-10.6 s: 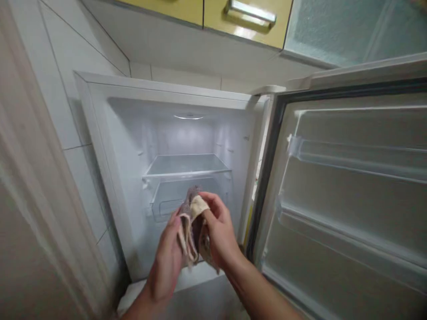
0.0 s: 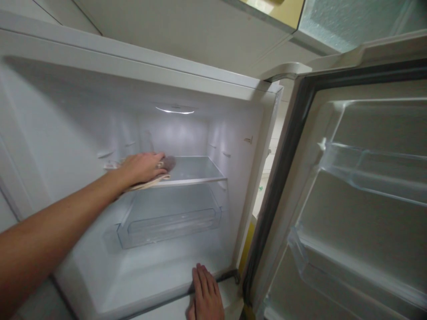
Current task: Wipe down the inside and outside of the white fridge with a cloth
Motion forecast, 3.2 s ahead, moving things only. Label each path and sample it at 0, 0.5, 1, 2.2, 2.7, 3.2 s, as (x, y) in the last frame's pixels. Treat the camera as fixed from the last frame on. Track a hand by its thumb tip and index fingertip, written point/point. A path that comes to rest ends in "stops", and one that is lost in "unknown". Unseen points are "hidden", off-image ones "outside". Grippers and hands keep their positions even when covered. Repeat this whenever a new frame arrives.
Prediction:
brown and cream patterned cloth: (148, 173) (148, 184) (133, 181) hidden (132, 192) (137, 213)
clear plastic fridge drawer: (170, 220) (170, 220) (170, 220) (167, 229) outside outside
left hand: (168, 173)/(163, 163) (177, 186)/(183, 175) (164, 183)/(172, 167) unknown
right hand: (199, 301)/(194, 268) (197, 300)/(193, 270) (197, 299)/(192, 270) (174, 245)/(184, 222) outside outside

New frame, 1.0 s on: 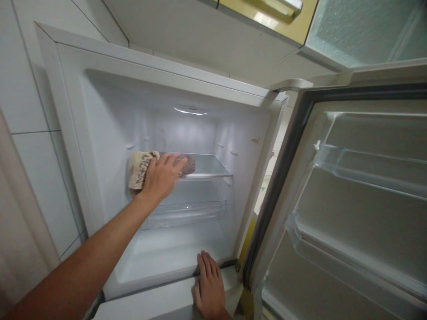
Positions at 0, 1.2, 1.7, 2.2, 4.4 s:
brown and cream patterned cloth: (155, 170) hidden (150, 181) (158, 196) (165, 189)
clear plastic fridge drawer: (183, 209) (178, 213) (170, 281) (173, 303) (179, 245)
right hand: (201, 281)/(198, 255) (184, 229)/(193, 211) outside/(206, 308) outside (149, 193)/(150, 187)

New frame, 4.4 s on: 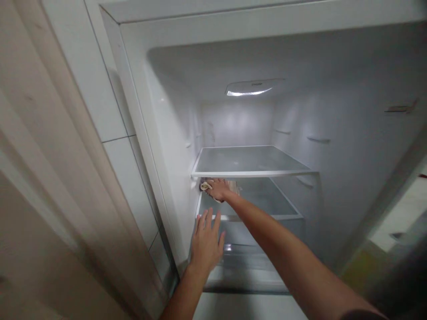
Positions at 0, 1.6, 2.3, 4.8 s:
brown and cream patterned cloth: (219, 188) (207, 177) (200, 195) (216, 188)
left hand: (220, 231)/(219, 213) (235, 288)/(239, 276) (222, 289)/(241, 274) (239, 218)/(235, 206)
right hand: (204, 191)/(204, 184) (198, 163)/(201, 161) (194, 173)/(191, 172) (200, 188)/(201, 186)

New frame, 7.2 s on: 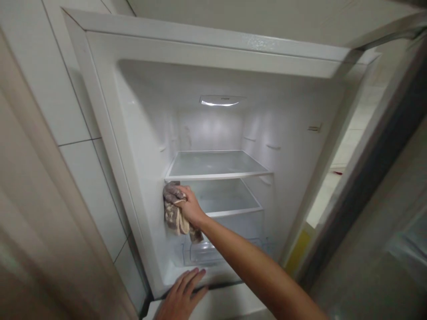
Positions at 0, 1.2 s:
left hand: (200, 302)/(207, 284) (194, 294)/(204, 285)

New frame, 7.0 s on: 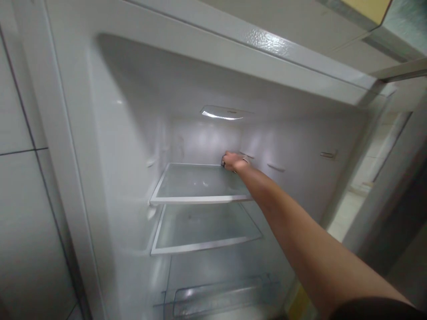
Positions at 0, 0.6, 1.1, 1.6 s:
brown and cream patterned cloth: (230, 163) (231, 170) (201, 185) outside
right hand: (222, 165)/(223, 162) (221, 170)/(218, 172) (201, 182)/(186, 183) (261, 305)/(227, 290)

